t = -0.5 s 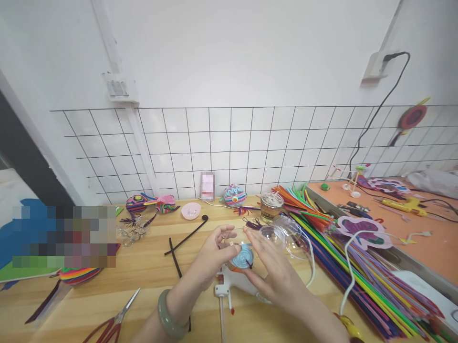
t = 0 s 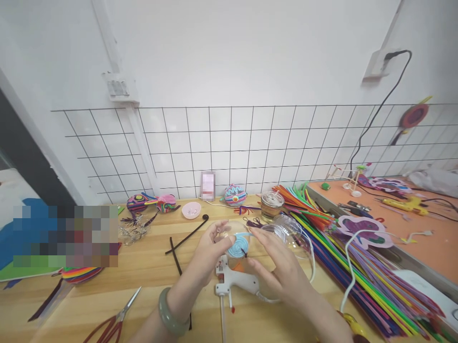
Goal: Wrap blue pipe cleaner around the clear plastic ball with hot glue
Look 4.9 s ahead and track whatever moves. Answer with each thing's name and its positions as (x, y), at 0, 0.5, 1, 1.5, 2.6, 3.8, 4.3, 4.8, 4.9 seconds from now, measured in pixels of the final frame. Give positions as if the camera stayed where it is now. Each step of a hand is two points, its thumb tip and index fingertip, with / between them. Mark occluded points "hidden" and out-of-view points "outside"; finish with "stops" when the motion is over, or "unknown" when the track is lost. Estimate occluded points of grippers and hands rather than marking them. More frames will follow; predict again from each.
clear plastic ball with blue pipe cleaner coil and tassel: (235, 241) (218, 228) (207, 217) (192, 213) (207, 220) stops
white hot glue gun: (232, 278) (232, 278) (222, 275) (238, 258) (261, 241) stops
left hand: (236, 235)/(228, 222) (216, 220)/(215, 215) (202, 211)/(204, 205) (191, 207)/(187, 198) (206, 220)/(202, 200) (204, 220)/(204, 201) (204, 219)/(205, 200) (201, 216)/(204, 200) (201, 216)/(204, 200)
right hand: (252, 258)/(250, 230) (256, 255)/(248, 249) (251, 288)/(229, 262) (244, 276)/(238, 275) (266, 257)/(256, 262) (266, 255)/(258, 266) (265, 256)/(257, 266) (266, 256)/(255, 262) (266, 256)/(254, 262)

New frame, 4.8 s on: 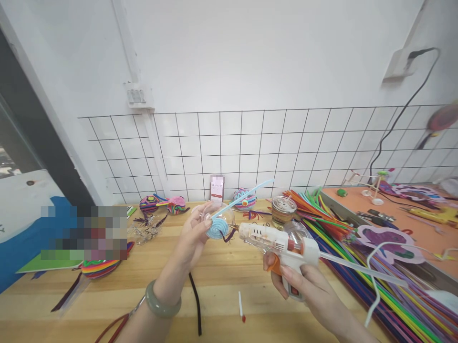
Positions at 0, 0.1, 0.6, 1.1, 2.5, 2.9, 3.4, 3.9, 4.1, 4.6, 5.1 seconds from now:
clear plastic ball with blue pipe cleaner coil and tassel: (219, 222) (219, 222) (194, 210) (222, 222) (249, 244) (250, 244) (254, 244) (256, 244) (257, 244) (260, 245) (261, 246)
white hot glue gun: (281, 248) (281, 248) (256, 256) (231, 275) (242, 281) stops
left hand: (214, 219)/(216, 203) (213, 219)/(216, 203) (190, 205)/(191, 200) (216, 218)/(218, 205) (246, 240)/(241, 223) (246, 239)/(242, 224) (247, 240)/(244, 225) (251, 241)/(245, 227) (251, 243)/(246, 227) (254, 245)/(246, 232) (243, 235)/(248, 234)
right hand: (281, 264)/(268, 270) (281, 264)/(268, 269) (258, 270)/(254, 272) (248, 283)/(238, 270) (275, 260)/(263, 248) (274, 261)/(263, 247) (276, 262)/(265, 243) (270, 261)/(267, 242) (268, 261)/(268, 240) (265, 262)/(269, 240) (263, 263)/(270, 237)

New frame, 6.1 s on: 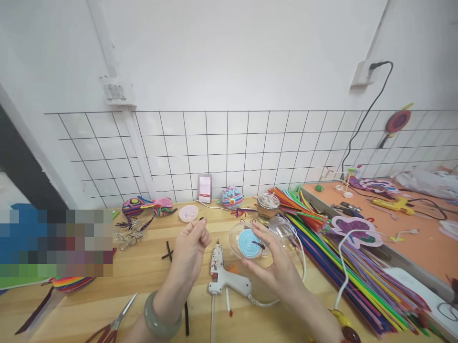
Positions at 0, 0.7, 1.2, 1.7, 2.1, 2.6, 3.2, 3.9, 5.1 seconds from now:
clear plastic ball with blue pipe cleaner coil and tassel: (248, 241) (252, 240) (249, 241) (245, 245) (240, 250) (235, 254) (234, 256) (233, 247) (229, 246)
left hand: (209, 219)/(201, 234) (207, 216)/(201, 233) (211, 218)/(204, 235) (209, 217)/(217, 224) (236, 242)/(229, 220) (238, 249)/(232, 222) (239, 249)/(229, 224) (232, 237)/(224, 220) (231, 237)/(222, 218)
right hand: (246, 256)/(252, 232) (251, 260)/(263, 229) (248, 262)/(257, 233) (245, 263)/(251, 236) (243, 268)/(244, 241) (241, 271)/(237, 247) (241, 272)/(235, 249) (244, 266)/(244, 234) (246, 259)/(249, 228)

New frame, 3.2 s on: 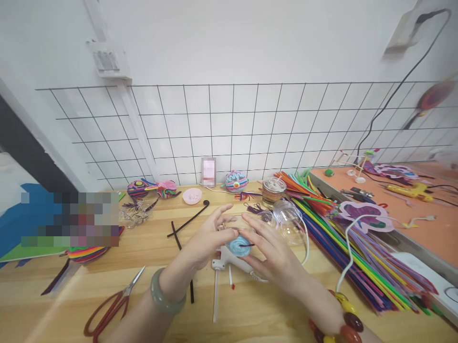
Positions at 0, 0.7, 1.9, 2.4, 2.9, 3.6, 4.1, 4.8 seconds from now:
clear plastic ball with blue pipe cleaner coil and tassel: (238, 236) (237, 228) (232, 227) (233, 223) (225, 212) (245, 234) (239, 224) (225, 212)
left hand: (243, 230)/(233, 206) (236, 219)/(227, 202) (235, 218)/(225, 200) (235, 214)/(223, 198) (226, 212)/(212, 193) (245, 225)/(235, 208) (235, 216)/(227, 203) (222, 206)/(211, 197)
right hand: (244, 251)/(239, 230) (247, 247)/(249, 216) (250, 240)/(254, 211) (252, 238)/(259, 211) (250, 250)/(244, 215) (278, 223)/(276, 220) (281, 222)/(287, 220) (275, 230)/(273, 218)

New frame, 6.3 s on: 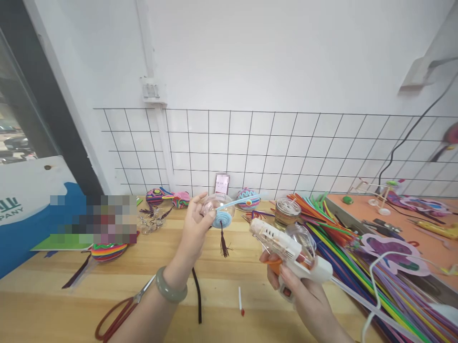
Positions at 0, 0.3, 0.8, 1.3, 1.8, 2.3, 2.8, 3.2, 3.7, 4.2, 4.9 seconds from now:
clear plastic ball with blue pipe cleaner coil and tassel: (219, 211) (224, 213) (227, 215) (227, 216) (227, 216) (226, 215) (226, 214) (215, 208) (209, 210) (243, 231) (250, 238)
white hot glue gun: (290, 252) (287, 254) (286, 255) (286, 254) (286, 254) (286, 253) (285, 254) (285, 251) (239, 271) (257, 293) (257, 293)
left hand: (216, 209)/(207, 194) (221, 213)/(212, 195) (223, 215)/(215, 197) (222, 215)/(215, 196) (222, 214)/(216, 197) (222, 214)/(214, 196) (219, 213)/(213, 196) (207, 204)/(205, 196) (203, 201)/(199, 194) (241, 225)/(231, 210) (250, 233)/(238, 214)
right hand: (280, 266)/(267, 262) (276, 269)/(263, 267) (276, 269)/(262, 269) (276, 268)/(263, 270) (277, 267)/(265, 272) (277, 268)/(266, 273) (276, 267)/(265, 274) (275, 264)/(264, 267) (254, 285)/(241, 276) (290, 257)/(288, 248) (281, 258)/(269, 249)

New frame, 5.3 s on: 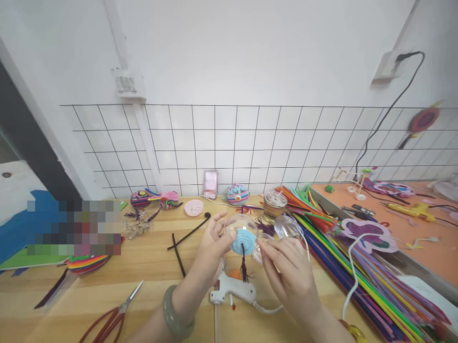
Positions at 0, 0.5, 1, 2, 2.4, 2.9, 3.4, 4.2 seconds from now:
left hand: (237, 229)/(227, 214) (236, 229)/(226, 216) (238, 232)/(230, 219) (243, 235)/(227, 219) (244, 237)/(225, 218) (243, 237)/(224, 218) (243, 237)/(227, 221) (232, 231)/(227, 220)
right hand: (267, 253)/(256, 243) (263, 256)/(255, 241) (264, 254)/(257, 238) (256, 256)/(249, 238) (256, 260)/(244, 241) (251, 259)/(244, 237) (250, 261)/(242, 239) (252, 257)/(252, 237)

